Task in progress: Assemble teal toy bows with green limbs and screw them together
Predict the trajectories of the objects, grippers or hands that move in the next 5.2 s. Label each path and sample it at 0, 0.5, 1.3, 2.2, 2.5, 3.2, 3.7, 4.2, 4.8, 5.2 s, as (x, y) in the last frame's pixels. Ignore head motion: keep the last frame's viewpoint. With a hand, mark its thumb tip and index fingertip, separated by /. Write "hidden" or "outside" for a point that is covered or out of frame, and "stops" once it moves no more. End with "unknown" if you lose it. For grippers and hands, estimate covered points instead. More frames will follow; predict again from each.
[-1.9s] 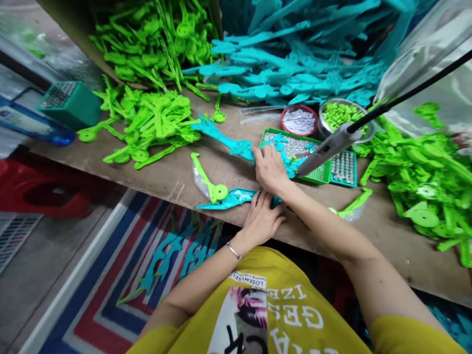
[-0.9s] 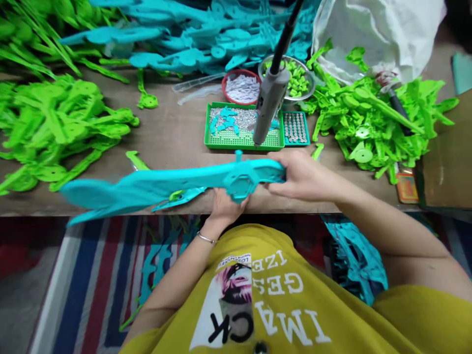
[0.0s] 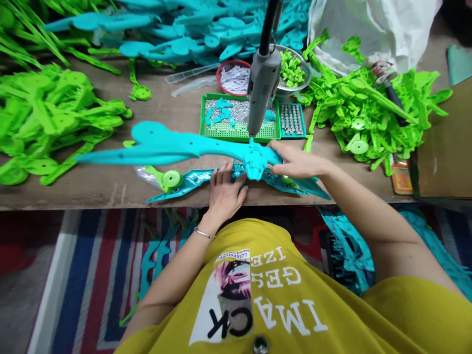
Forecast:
teal bow cover shell: (254, 159) (241, 165) (241, 173) (234, 177) stops
left hand: (245, 187)/(248, 176) (245, 188)/(245, 178) (249, 192)/(242, 179) (156, 188)/(142, 186) (168, 178)/(141, 161) (214, 182)/(221, 165) (225, 194)/(231, 185) (227, 193)/(233, 182) (213, 182)/(217, 165) (225, 172)/(231, 156)
right hand: (273, 170)/(267, 157) (260, 171)/(255, 161) (252, 178)/(246, 164) (254, 182)/(241, 159) (254, 181)/(241, 156) (270, 195)/(257, 192) (247, 199)/(245, 193) (243, 196)/(241, 190) (243, 197)/(240, 192) (241, 194)/(243, 194)

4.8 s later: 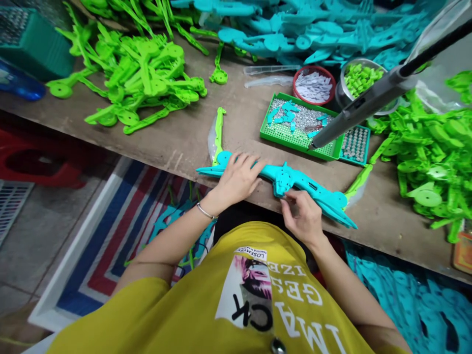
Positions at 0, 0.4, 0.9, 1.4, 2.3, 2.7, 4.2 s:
left hand: (260, 178)/(269, 162) (274, 172)/(284, 158) (284, 177)/(288, 167) (291, 180)/(286, 171) (336, 182)/(313, 181) (332, 180)/(310, 180) (331, 196)/(324, 200)
right hand: (285, 202)/(283, 197) (285, 199)/(283, 199) (284, 188)/(283, 190) (284, 188)/(284, 189) (282, 183)/(282, 180) (311, 195)/(301, 202) (322, 183)/(320, 190)

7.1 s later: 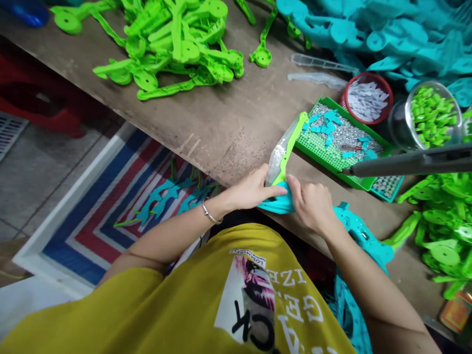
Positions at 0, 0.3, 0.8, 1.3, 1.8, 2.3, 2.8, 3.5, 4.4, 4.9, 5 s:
teal bow cover shell: (341, 218) (345, 220) (344, 220) (345, 220) (342, 209) (336, 203) (337, 199) (329, 199) (345, 203) (338, 201) (339, 197)
grey hanging electric screwdriver: (413, 163) (413, 163) (413, 163) (413, 163) (413, 163) (413, 163) (450, 146) (407, 112) (386, 157) (334, 151) (325, 150)
right hand: (288, 179)/(289, 192) (291, 183)/(291, 198) (291, 185)/(290, 203) (291, 185)/(291, 204) (289, 168)/(289, 184) (288, 161)/(290, 167) (381, 150)/(412, 134) (349, 107)/(354, 106) (304, 153)/(310, 144) unknown

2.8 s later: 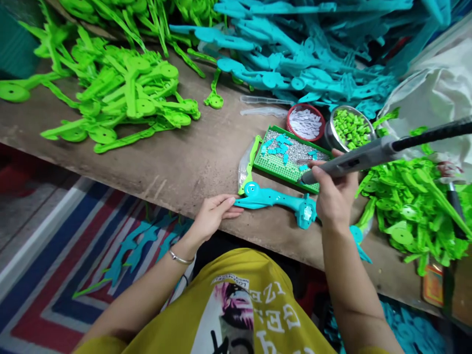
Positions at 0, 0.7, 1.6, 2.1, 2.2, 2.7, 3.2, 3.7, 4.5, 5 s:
teal bow cover shell: (305, 210) (298, 212) (311, 213) (305, 212) (305, 209) (289, 208) (283, 204) (288, 205) stops
grey hanging electric screwdriver: (354, 160) (327, 140) (317, 183) (279, 179) (271, 178) (405, 174) (375, 160) (376, 156) outside (403, 175)
left hand: (240, 199)/(241, 199) (239, 198)/(241, 199) (238, 199)/(242, 201) (239, 199)/(240, 204) (240, 200)/(241, 204) (221, 196)/(220, 196) (216, 189)/(204, 184) (239, 212)/(234, 211) (336, 244)/(331, 247) (335, 242)/(327, 243)
right hand: (316, 168)/(334, 153) (286, 138)/(291, 136) (251, 186)/(256, 176) unknown

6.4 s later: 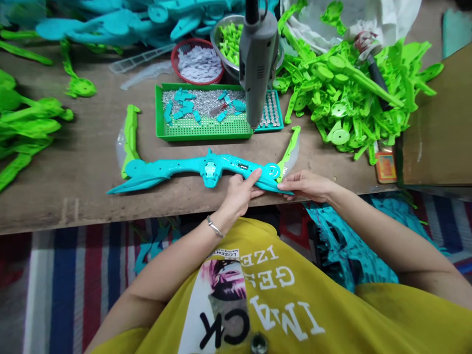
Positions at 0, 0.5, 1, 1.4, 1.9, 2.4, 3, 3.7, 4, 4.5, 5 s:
teal bow cover shell: (210, 169) (207, 169) (207, 171) (209, 168) (206, 166) (202, 167) (203, 171) (206, 172) (207, 172) (208, 167) (206, 160)
left hand: (265, 166)/(261, 173) (266, 172)/(264, 175) (270, 177)/(262, 181) (268, 172)/(265, 178) (256, 170)/(261, 176) (253, 172)/(257, 177) (256, 185)/(255, 192) (257, 192)/(255, 195) (257, 191)/(256, 194) (259, 182)/(256, 186) (259, 178)/(259, 181)
right hand: (277, 188)/(281, 191) (275, 192)/(282, 195) (280, 169)/(277, 176) (276, 191)/(281, 199) (272, 192)/(276, 198) (269, 186)/(273, 190) (270, 200)/(266, 183) (265, 208)/(254, 192) (268, 207)/(255, 190) (269, 209)/(268, 210) (264, 203)/(267, 204)

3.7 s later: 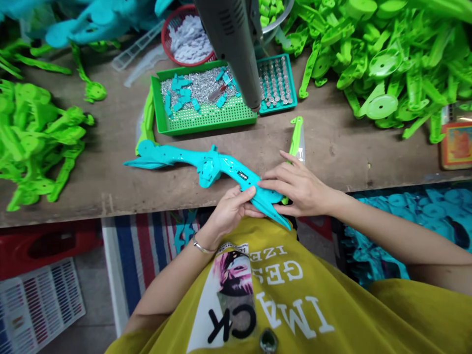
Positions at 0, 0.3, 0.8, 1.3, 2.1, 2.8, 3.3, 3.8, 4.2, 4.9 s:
teal bow cover shell: (209, 166) (210, 166) (211, 160) (210, 153) (214, 155) (212, 154) (211, 155) (214, 155) stops
grey hanging electric screwdriver: (236, 44) (236, 44) (236, 44) (236, 44) outside (297, 113) (309, 175) (317, 66) (321, 2) (241, 24)
left hand: (260, 188)/(261, 190) (260, 188)/(262, 189) (262, 177)/(262, 180) (263, 172)/(266, 174) (264, 169)/(263, 170) (268, 170)/(268, 165) (265, 171)/(264, 172) unknown
right hand: (271, 206)/(257, 188) (274, 205)/(259, 186) (275, 208)/(277, 206) (269, 201)/(276, 199) (228, 78)/(240, 45) unknown

